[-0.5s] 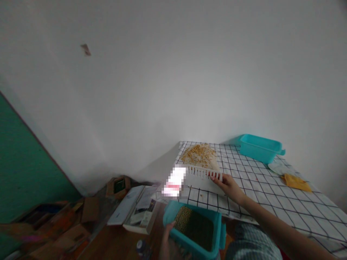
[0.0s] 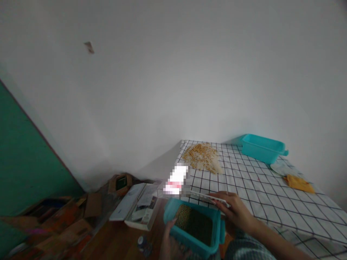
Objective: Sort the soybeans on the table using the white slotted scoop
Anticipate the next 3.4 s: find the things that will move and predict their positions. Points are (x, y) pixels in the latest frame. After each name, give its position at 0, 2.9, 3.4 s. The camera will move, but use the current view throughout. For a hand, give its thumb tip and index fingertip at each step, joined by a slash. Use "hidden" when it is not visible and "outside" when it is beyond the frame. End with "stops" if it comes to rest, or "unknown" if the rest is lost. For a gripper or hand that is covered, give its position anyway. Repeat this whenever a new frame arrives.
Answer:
white slotted scoop: (205, 196) (234, 173) (232, 172)
teal bin with sorted beans: (194, 226) (210, 228) (209, 227)
left hand: (176, 218)/(182, 222) (192, 222)/(199, 226) (190, 221)/(194, 225)
right hand: (216, 203)/(205, 197) (243, 169)/(238, 169) (242, 169)/(238, 171)

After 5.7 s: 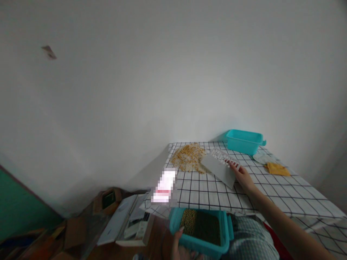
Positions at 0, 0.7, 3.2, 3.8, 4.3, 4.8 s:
white slotted scoop: (219, 168) (217, 171) (216, 173) (217, 173) (215, 173) (211, 185)
right hand: (230, 163)/(226, 164) (226, 166)/(222, 168) (225, 167)/(222, 170) (226, 167)/(222, 168) (224, 168)/(220, 170) (220, 176)/(219, 181)

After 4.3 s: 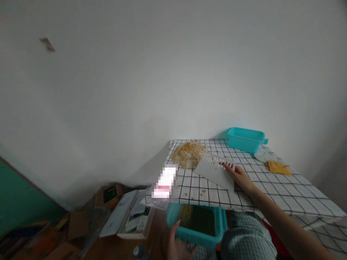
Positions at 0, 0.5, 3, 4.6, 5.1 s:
white slotted scoop: (215, 170) (212, 182) (210, 146) (209, 155) (207, 158)
right hand: (225, 166)/(221, 167) (221, 173)/(219, 179) (217, 142)/(215, 143) (216, 151)/(214, 153) (216, 153)/(213, 155)

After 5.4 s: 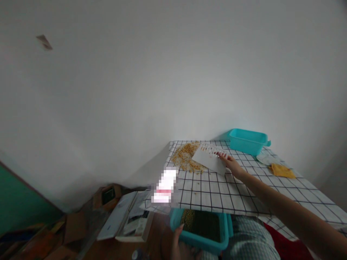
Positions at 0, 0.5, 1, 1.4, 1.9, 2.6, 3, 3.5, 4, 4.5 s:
white slotted scoop: (210, 159) (230, 162) (227, 179) (220, 193) (207, 185) (222, 164) (218, 162) (220, 164) (222, 169) (222, 169)
right hand: (219, 154)/(216, 156) (240, 157)/(236, 158) (237, 173)/(234, 175) (231, 184)/(227, 188) (218, 178)/(214, 181) (234, 160)/(229, 160) (226, 158)/(223, 159) (230, 158)/(226, 160) (232, 164)/(228, 166) (234, 164)/(230, 166)

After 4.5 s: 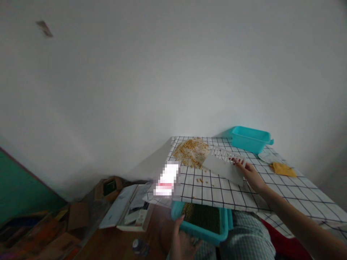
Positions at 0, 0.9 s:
white slotted scoop: (224, 165) (226, 196)
right hand: (236, 161)/(232, 163) (238, 192)/(232, 189)

